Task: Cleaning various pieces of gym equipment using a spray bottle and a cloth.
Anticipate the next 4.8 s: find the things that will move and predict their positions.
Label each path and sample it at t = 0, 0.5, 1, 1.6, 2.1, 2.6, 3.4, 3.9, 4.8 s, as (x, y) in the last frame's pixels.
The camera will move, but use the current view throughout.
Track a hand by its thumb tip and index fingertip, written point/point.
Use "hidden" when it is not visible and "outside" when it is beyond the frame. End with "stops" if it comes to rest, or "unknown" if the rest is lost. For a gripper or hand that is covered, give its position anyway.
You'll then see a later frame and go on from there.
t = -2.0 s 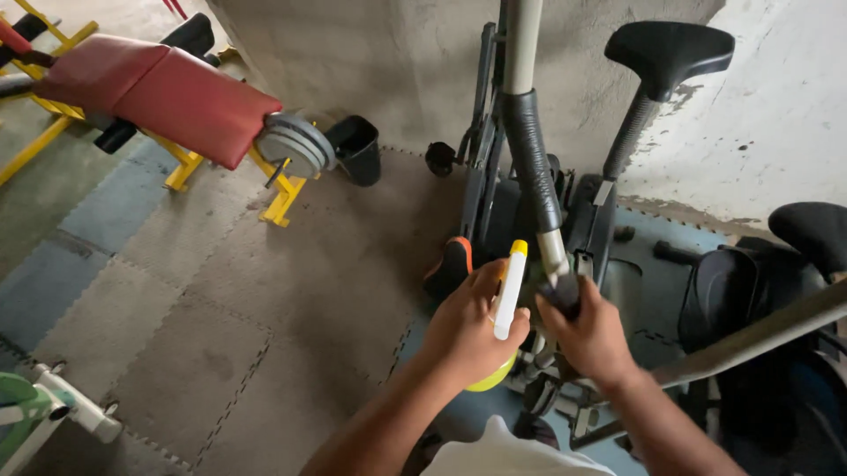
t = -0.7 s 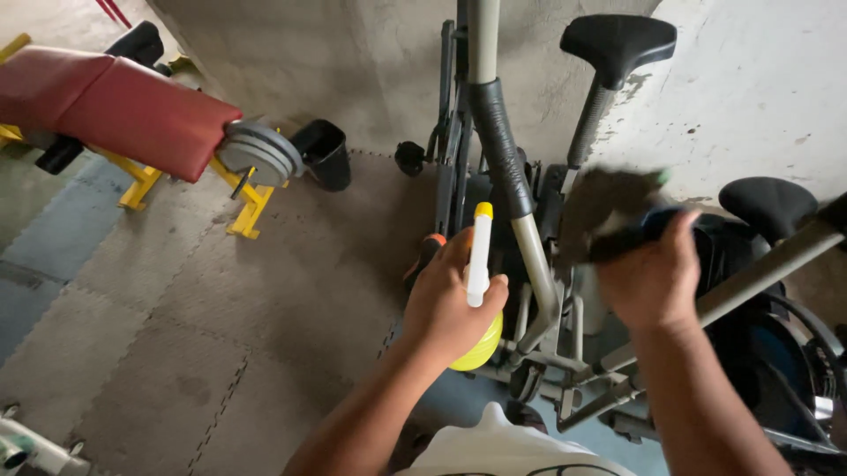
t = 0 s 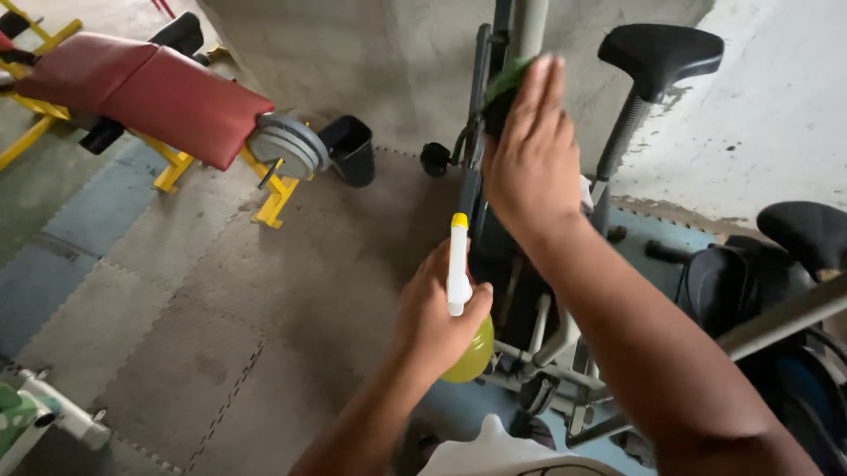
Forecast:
yellow spray bottle with white nozzle: (463, 311) (471, 317) (489, 310) (526, 333) (520, 335) (519, 347) (516, 355) (516, 378) (504, 414)
dark multicolored cleaning cloth: (510, 95) (518, 134) (561, 271) (596, 256) (590, 303) (596, 315) (622, 256) (599, 371) (589, 360)
left hand: (485, 290)/(465, 241) (497, 299)/(476, 246) (515, 294)/(496, 244) (554, 327)/(553, 277) (550, 335)/(554, 283) (545, 344)/(553, 296) (549, 357)/(553, 298) (538, 373)/(547, 336) (524, 411)/(521, 379)
right hand: (487, 131)/(543, 61) (502, 131)/(513, 110) (543, 291)/(563, 270) (574, 269)/(605, 237) (567, 297)/(588, 285) (573, 319)/(595, 298) (602, 262)/(642, 240) (585, 381)/(599, 370) (581, 377)/(591, 354)

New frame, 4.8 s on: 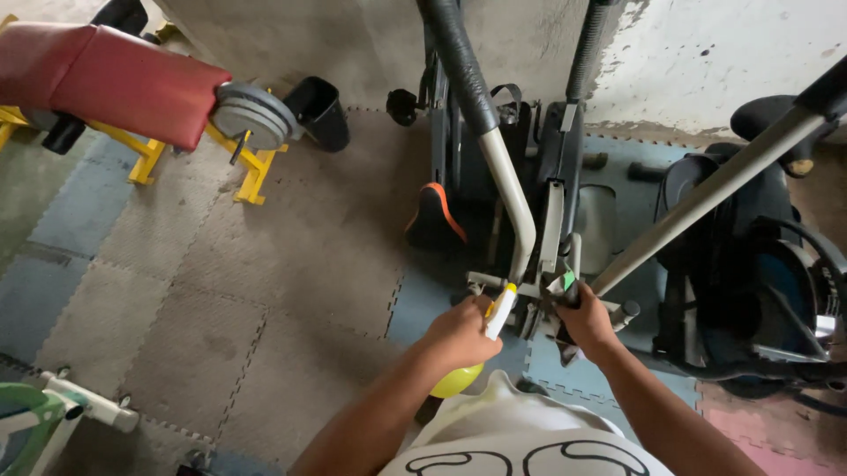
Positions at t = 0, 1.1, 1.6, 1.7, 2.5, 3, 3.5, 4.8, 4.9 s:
yellow spray bottle with white nozzle: (476, 344) (446, 315) (445, 313) (447, 312) (439, 310) (440, 314) (443, 322) (527, 329) (542, 333)
dark multicolored cleaning cloth: (565, 291) (470, 143) (487, 198) (509, 226) (487, 253) (505, 199) (525, 282) (639, 218) (682, 195)
left hand: (494, 338)/(491, 310) (464, 304)/(458, 258) (459, 299)/(457, 270) (461, 299)/(455, 270) (449, 299)/(442, 265) (451, 301)/(442, 267) (459, 309)/(454, 274) (550, 322)/(552, 289) (566, 326)/(574, 281)
right hand: (558, 307)/(567, 285) (471, 196)/(479, 132) (481, 233)/(499, 194) (494, 254)/(525, 221) (488, 283)/(504, 238) (498, 242)/(488, 212) (529, 305)/(509, 283) (629, 259)/(649, 230) (675, 229)/(700, 197)

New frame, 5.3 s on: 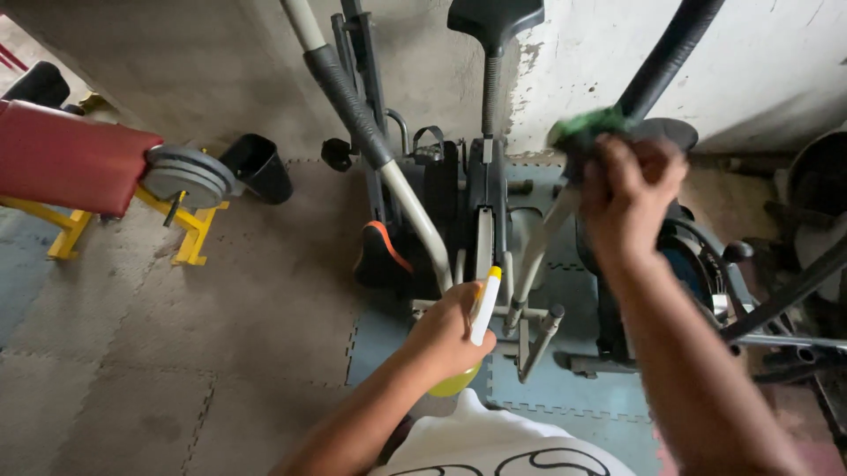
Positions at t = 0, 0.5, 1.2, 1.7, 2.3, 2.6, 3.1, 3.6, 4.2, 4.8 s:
yellow spray bottle with white nozzle: (471, 341) (510, 327) (534, 339) (497, 354) (505, 362) (501, 362) (507, 370) (501, 375) (502, 368) (491, 370)
dark multicolored cleaning cloth: (598, 139) (548, 281) (589, 166) (517, 265) (552, 175) (510, 263) (518, 282) (512, 311) (605, 134) (524, 216)
left hand: (490, 335)/(491, 293) (528, 310)/(522, 288) (551, 322)/(540, 283) (510, 329)/(493, 293) (519, 342)/(507, 309) (518, 339)/(505, 305) (524, 351)/(507, 315) (513, 357)/(499, 330) (510, 347)/(498, 313) (500, 349)/(486, 324)
right hand: (599, 171)/(607, 147) (543, 304)/(540, 282) (604, 197)/(619, 164) (507, 299)/(502, 275) (560, 190)/(571, 166) (510, 282)/(526, 253) (523, 285)/(524, 267) (512, 309)/(518, 297) (626, 165)/(631, 137) (503, 260)/(500, 240)

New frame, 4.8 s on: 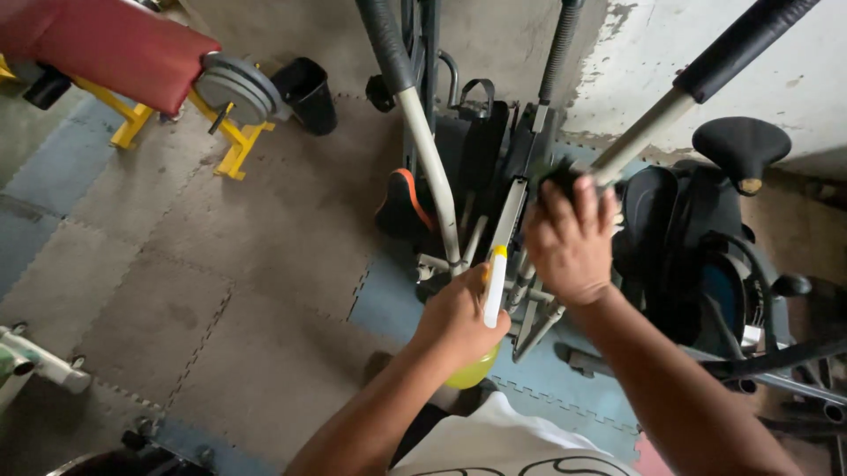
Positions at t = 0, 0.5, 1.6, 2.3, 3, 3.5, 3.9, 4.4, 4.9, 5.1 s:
yellow spray bottle with white nozzle: (484, 325) (482, 333) (467, 316) (470, 280) (472, 281) (515, 297) (569, 257) (569, 195) (535, 208) (505, 211)
dark multicolored cleaning cloth: (566, 185) (552, 254) (605, 172) (574, 218) (661, 183) (653, 200) (662, 200) (667, 188) outside outside
left hand: (499, 308)/(493, 281) (500, 318)/(495, 286) (490, 300)/(491, 269) (495, 270)/(508, 227) (500, 266)/(505, 232) (561, 287)/(568, 235) (624, 233)/(632, 167) (638, 148)/(626, 68) (598, 163)/(599, 47) (561, 177)/(550, 86)
right hand: (531, 226)/(534, 204) (539, 286)/(519, 263) (579, 184)/(629, 156) (542, 226)/(572, 219) (627, 178)/(643, 173) (623, 203)/(623, 199) (632, 211)/(642, 194) (635, 202)/(648, 177) outside outside

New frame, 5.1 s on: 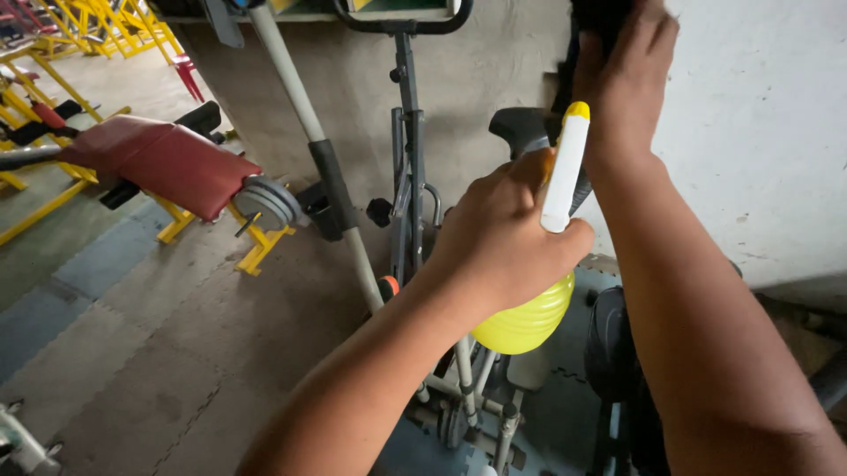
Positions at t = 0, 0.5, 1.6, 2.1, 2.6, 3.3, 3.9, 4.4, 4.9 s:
yellow spray bottle with white nozzle: (540, 246) (533, 268) (482, 329) (467, 350) (461, 354) (455, 367) (458, 382) stops
dark multicolored cleaning cloth: (596, 33) (588, 115) (536, 260) (515, 300) (506, 332) (522, 378) (511, 352) (560, 319) (556, 301)
left hand: (575, 223)/(564, 177) (565, 243)/(559, 198) (496, 315)/(492, 278) (481, 340)/(474, 303) (477, 346)/(473, 321) (469, 360)/(470, 337) (472, 375)/(475, 355) (467, 371)/(464, 342) (469, 378)/(469, 353)
right hand: (588, 49)/outside (579, 122)/(591, 103) (531, 256)/(535, 250) (502, 303)/(513, 294) (494, 332)/(507, 322) (515, 382)/(522, 370) (495, 359)/(513, 335) (562, 330)/(563, 306) (539, 290)/(549, 288)

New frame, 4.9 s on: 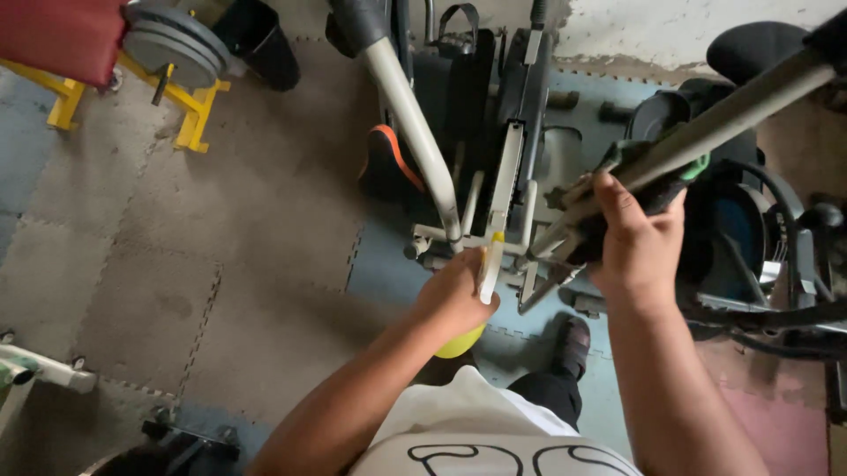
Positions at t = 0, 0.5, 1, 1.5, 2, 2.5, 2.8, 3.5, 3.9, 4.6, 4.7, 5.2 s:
yellow spray bottle with white nozzle: (478, 299) (523, 293) (560, 290) (537, 260) (503, 272) (455, 284) (459, 301) (635, 362) (775, 398) outside outside outside
dark multicolored cleaning cloth: (633, 192) (691, 154) outside outside outside (566, 204) (587, 236) (692, 321) outside outside outside outside
left hand: (493, 293)/(491, 258) (546, 290)/(553, 233) (600, 285)/(614, 219) (577, 257)/(604, 203) (537, 282)/(563, 234) (478, 285)/(488, 248) (481, 301)/(491, 266) (660, 363)/(672, 310) (802, 400)/(821, 349) outside outside outside
right hand: (604, 177)/(619, 169) (686, 130)/(683, 111) outside outside outside (545, 205)/(586, 175) (578, 253)/(591, 214) (721, 300)/(691, 296) outside/(844, 322) outside outside outside

